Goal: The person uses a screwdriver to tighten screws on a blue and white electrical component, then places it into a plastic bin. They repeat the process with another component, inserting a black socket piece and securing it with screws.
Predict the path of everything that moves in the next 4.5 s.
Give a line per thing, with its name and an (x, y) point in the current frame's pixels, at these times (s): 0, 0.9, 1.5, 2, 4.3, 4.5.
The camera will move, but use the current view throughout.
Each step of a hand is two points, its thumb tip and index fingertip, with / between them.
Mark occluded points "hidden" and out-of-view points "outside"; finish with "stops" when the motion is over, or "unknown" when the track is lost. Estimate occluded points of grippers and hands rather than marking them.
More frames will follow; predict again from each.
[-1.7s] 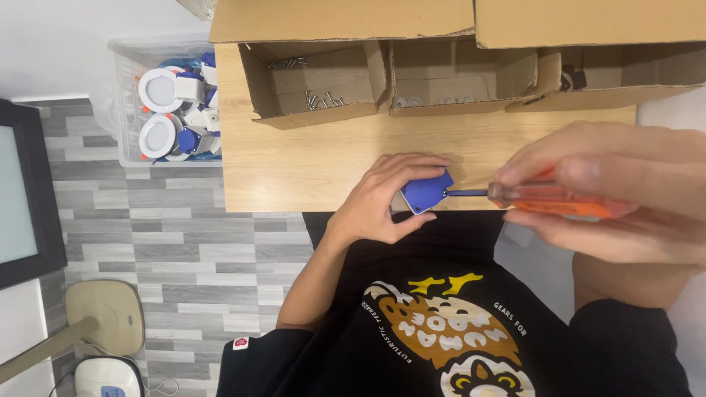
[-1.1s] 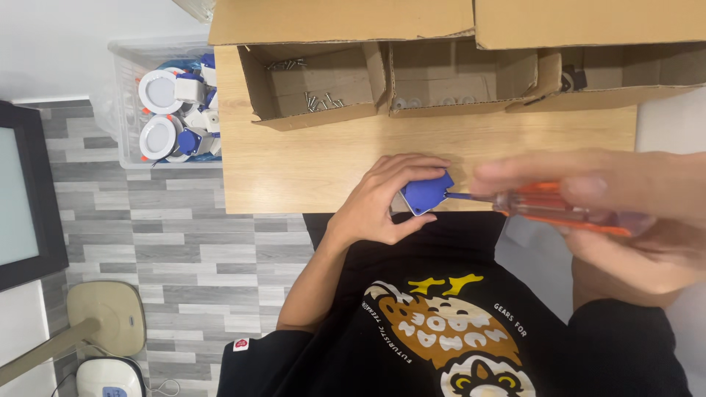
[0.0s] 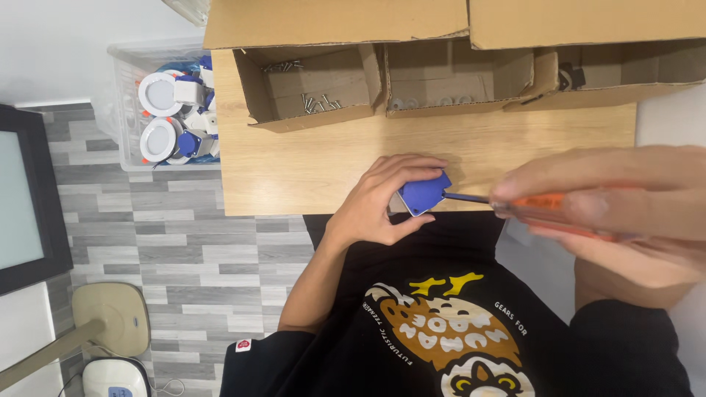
orange-handled screwdriver: (541, 212) (538, 224) (526, 214) (527, 210) (502, 98) (374, 78)
right hand: (559, 217)/(515, 197) (557, 223)/(489, 201) (475, 257)/(533, 179) (507, 232)/(519, 181) (568, 94)/(548, 54) (397, 96)/(418, 60)

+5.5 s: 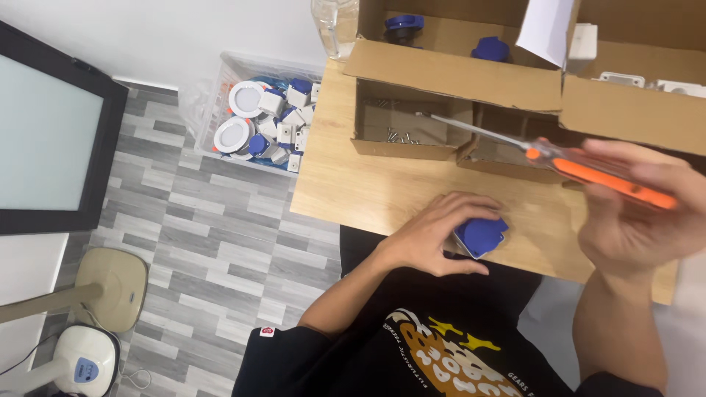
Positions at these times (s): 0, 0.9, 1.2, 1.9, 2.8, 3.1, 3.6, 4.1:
orange-handled screwdriver: (555, 160) (610, 247) (608, 247) (614, 255) (669, 277) (671, 260) (648, 249) (625, 243)
small silver screw: (420, 114) (449, 207) (448, 208) (453, 212) (518, 247) (534, 237) stops
left hand: (486, 276)/(497, 218) (451, 216)/(454, 200) (451, 215)/(454, 204) (450, 214)/(457, 205) (474, 254)/(506, 233) (498, 254)/(505, 213) (489, 250)/(509, 213) (490, 252)/(509, 213)
right hand: (598, 184)/(641, 170) outside/(655, 251) outside/(664, 249) (697, 294)/(658, 251) outside outside (663, 270)/outside (584, 247)/(676, 201)

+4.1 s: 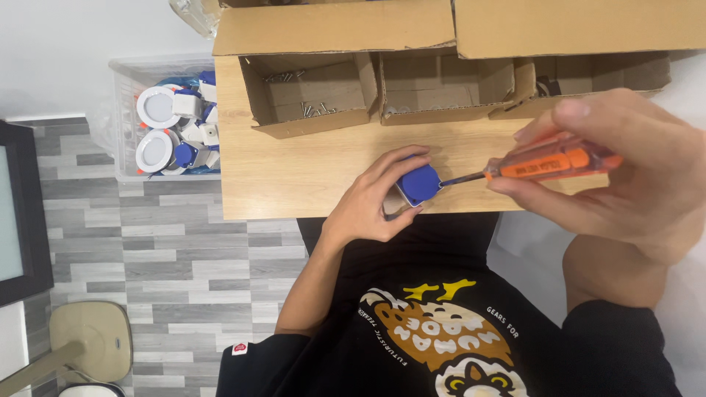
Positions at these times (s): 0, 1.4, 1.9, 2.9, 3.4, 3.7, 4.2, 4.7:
orange-handled screwdriver: (527, 167) (528, 184) (524, 184) (516, 184) (523, 194) (513, 186) (516, 193) (518, 190)
right hand: (496, 180)/(559, 109) (554, 175)/(520, 163) (464, 208)/(548, 151) (460, 204)/(533, 154) (517, 211)/(537, 165) (473, 211)/(529, 154) (498, 216)/(530, 162) (539, 198)/(538, 170)

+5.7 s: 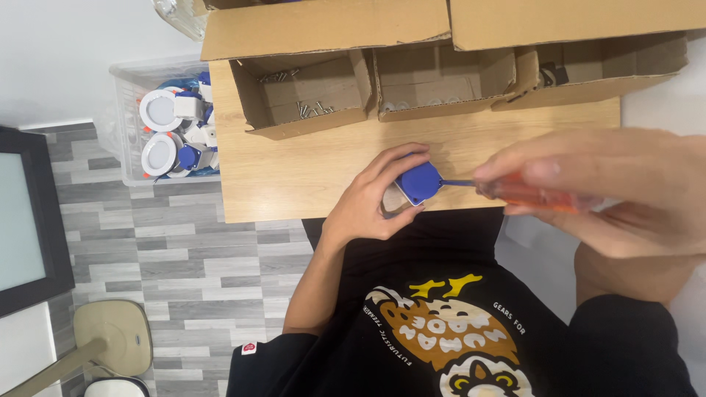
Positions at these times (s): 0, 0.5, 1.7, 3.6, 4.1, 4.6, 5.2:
orange-handled screwdriver: (518, 192) (512, 191) (516, 200) hidden (359, 60) (341, 71) (483, 123)
small silver screw: (441, 182) (442, 183) (454, 211) hidden hidden hidden (411, 167)
left hand: (424, 203)/(428, 158) (422, 205)/(428, 159) (432, 222)/(432, 173) (419, 208)/(412, 155) (416, 214)/(410, 161) (413, 209)/(410, 164) (354, 180)/(344, 151)
right hand: (522, 210)/(532, 167) (440, 205)/(512, 163) (446, 206)/(499, 157) unknown

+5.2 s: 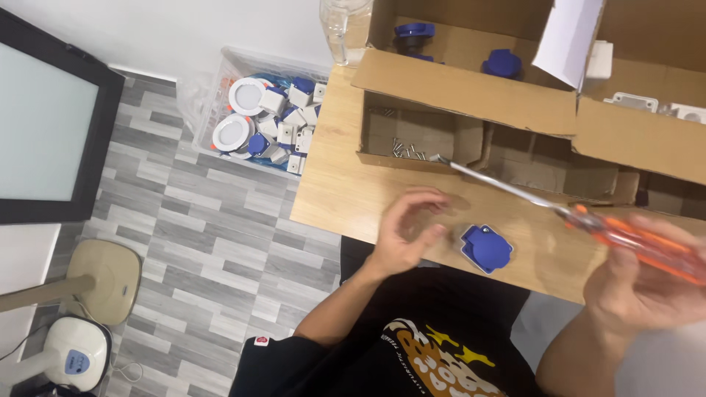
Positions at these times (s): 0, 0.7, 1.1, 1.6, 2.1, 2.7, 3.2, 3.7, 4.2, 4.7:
orange-handled screwdriver: (585, 221) (594, 282) (591, 285) (593, 290) (591, 291) (647, 322) (670, 329) (671, 306) (656, 299) (651, 302)
small silver screw: (485, 230) (485, 230) (485, 230) (485, 230) (485, 230) (515, 249) (507, 245) hidden hidden hidden
small silver screw: (437, 158) (452, 229) (452, 234) (454, 239) (458, 245) (480, 287) (514, 275) (529, 263) stops
left hand: (446, 227)/(444, 199) (460, 238)/(458, 225) (456, 239)/(455, 232) (455, 243)/(454, 239) (459, 246)/(463, 246) (489, 279)/(505, 254) (482, 268)/(518, 251) (508, 283)/(519, 239) stops
right hand: (620, 240)/(700, 243) (641, 305)/(705, 309) (646, 311)/outside (648, 313)/outside (645, 315)/outside outside outside outside (674, 320)/(642, 265) (591, 296)/(646, 294)

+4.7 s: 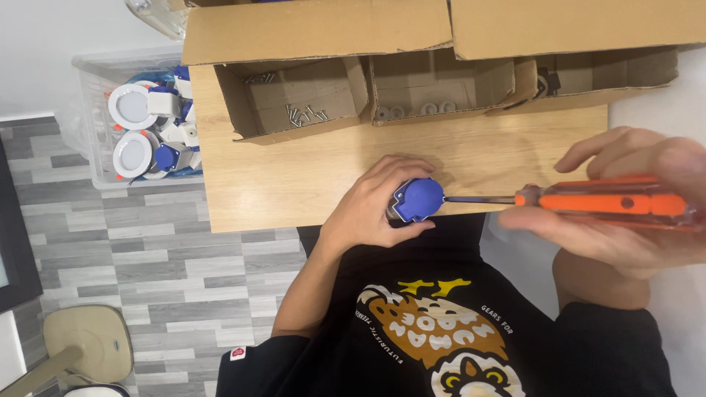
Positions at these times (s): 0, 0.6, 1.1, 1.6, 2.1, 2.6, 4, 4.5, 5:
orange-handled screwdriver: (563, 201) (564, 214) (562, 231) (561, 220) (562, 229) (551, 218) (543, 227) (536, 217) (539, 234)
right hand: (509, 213)/(557, 194) (557, 241)/(557, 190) (614, 235)/(525, 213) (507, 239)/(573, 208) (589, 234)/(520, 195) (498, 234)/(590, 217) (576, 232)/(508, 215) (484, 228)/(562, 214) (555, 240)/(523, 228)

